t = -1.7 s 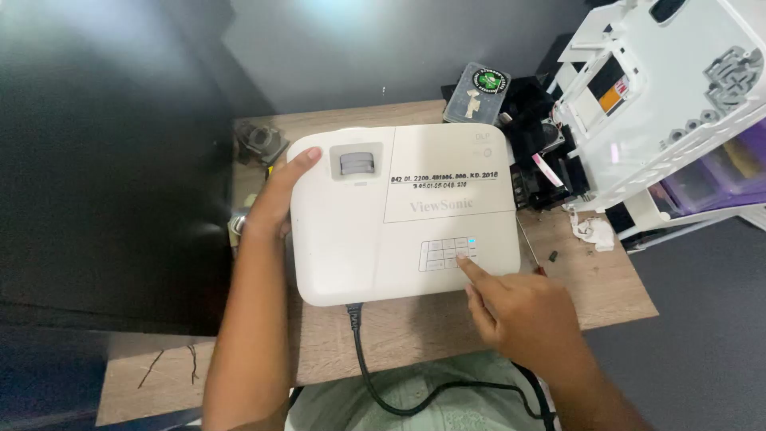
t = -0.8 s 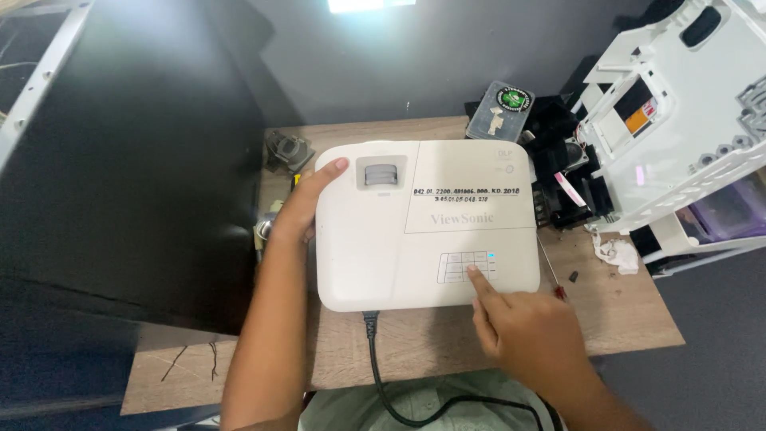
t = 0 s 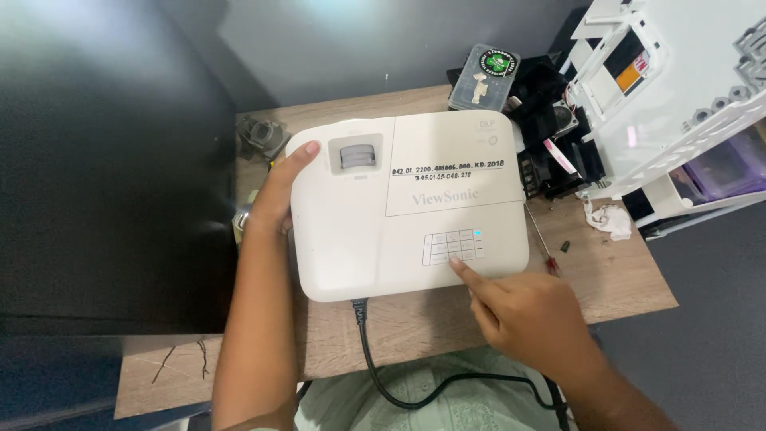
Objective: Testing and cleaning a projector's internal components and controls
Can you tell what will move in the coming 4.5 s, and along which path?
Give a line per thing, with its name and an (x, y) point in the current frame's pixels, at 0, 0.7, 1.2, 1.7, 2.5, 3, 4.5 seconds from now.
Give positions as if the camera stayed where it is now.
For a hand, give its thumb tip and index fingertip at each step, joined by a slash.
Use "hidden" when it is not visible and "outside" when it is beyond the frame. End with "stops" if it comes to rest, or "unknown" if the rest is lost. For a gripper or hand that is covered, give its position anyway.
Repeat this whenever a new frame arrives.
white ViewSonic projector: (407, 206) (409, 203) (410, 204) (409, 205) (425, 214) stops
right hand: (478, 294)/(454, 258) (469, 274)/(444, 238) (453, 278)/(442, 239) (445, 292)/(443, 244) (456, 303)/(457, 256) (452, 300)/(455, 252) (461, 300)/(453, 255)

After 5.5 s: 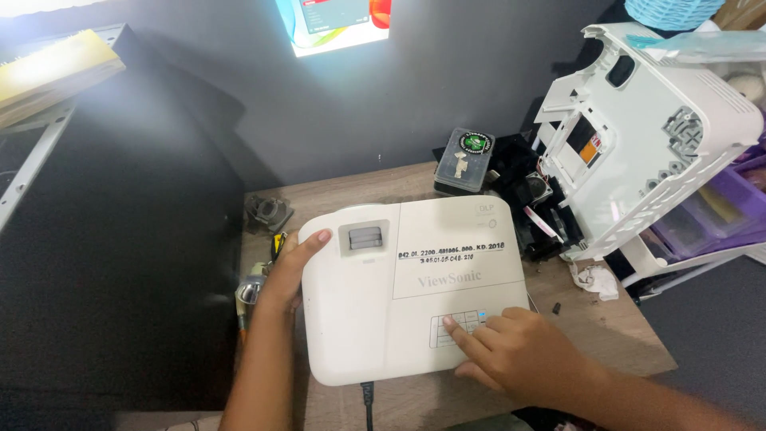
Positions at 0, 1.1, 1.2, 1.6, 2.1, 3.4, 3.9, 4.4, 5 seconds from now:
white ViewSonic projector: (414, 289) (414, 282) (414, 282) (415, 282) (414, 280) (417, 281) (415, 264) (413, 273) (418, 280)

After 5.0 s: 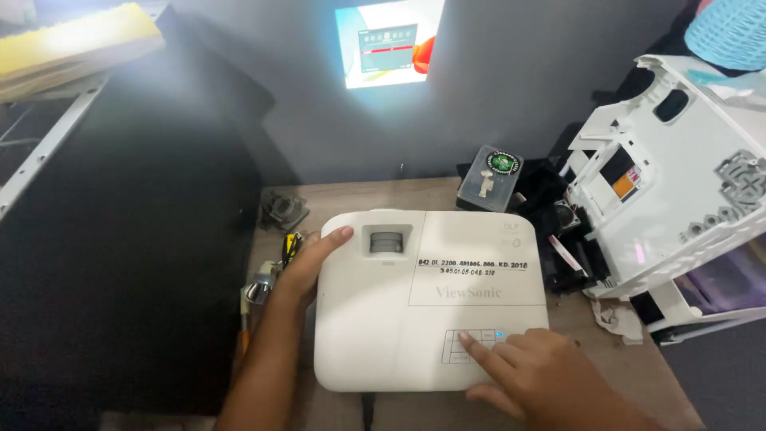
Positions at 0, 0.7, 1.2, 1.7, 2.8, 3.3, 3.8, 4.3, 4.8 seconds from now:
left hand: (349, 227)/(364, 232) (349, 225)/(363, 233) (365, 221)/(356, 240) (348, 225)/(341, 234) (361, 225)/(361, 240) (361, 224)/(362, 237) (362, 223)/(363, 239) (347, 227)/(359, 237) (347, 227)/(359, 237)
right hand: (469, 388)/(463, 335) (468, 385)/(464, 331) (435, 128)/(425, 94) outside/(367, 11) (492, 293)/(484, 283) (500, 351)/(481, 349) (499, 353)/(478, 351) (503, 343)/(473, 331) (488, 270)/(477, 258)

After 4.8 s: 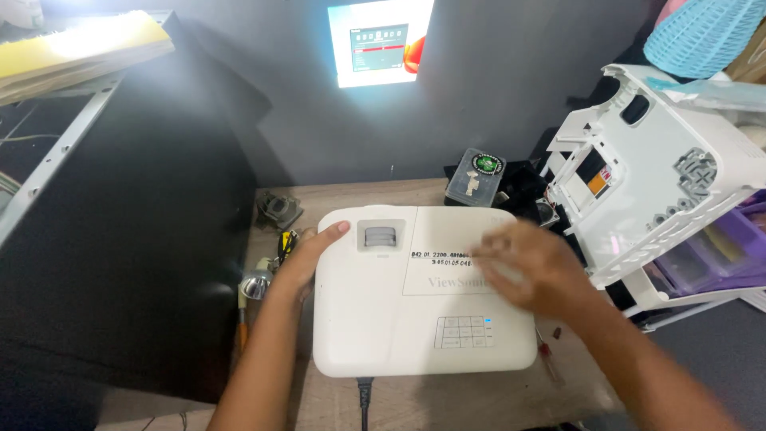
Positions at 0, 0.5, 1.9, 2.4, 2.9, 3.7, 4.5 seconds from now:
left hand: (345, 226)/(356, 236) (344, 222)/(345, 242) (344, 222)/(360, 238) (363, 219)/(360, 243) stops
right hand: (478, 261)/(468, 250) (383, 57)/(348, 97) (456, 102)/(436, 119) (400, 249)/(381, 237) (399, 248)/(379, 237) (413, 246)/(390, 237) (415, 249)/(399, 245)

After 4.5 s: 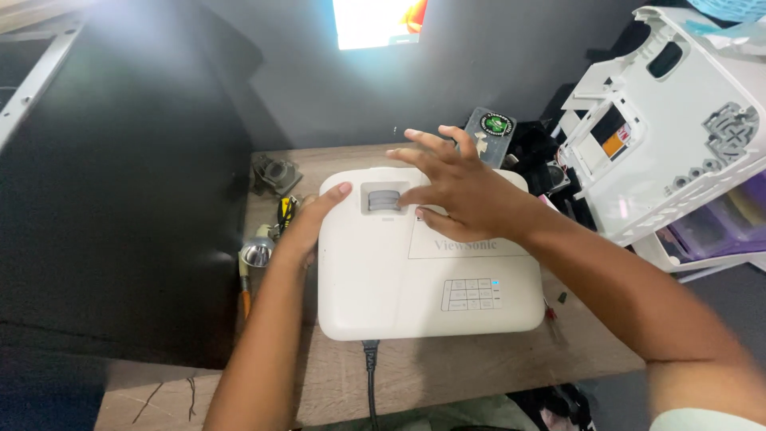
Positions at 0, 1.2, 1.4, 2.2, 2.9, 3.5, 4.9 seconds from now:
right hand: (421, 212)/(404, 208) (510, 300)/(488, 301) (507, 301)/(485, 300) (504, 297)/(471, 287) (491, 304)/(464, 285) (505, 305)/(468, 285) unknown

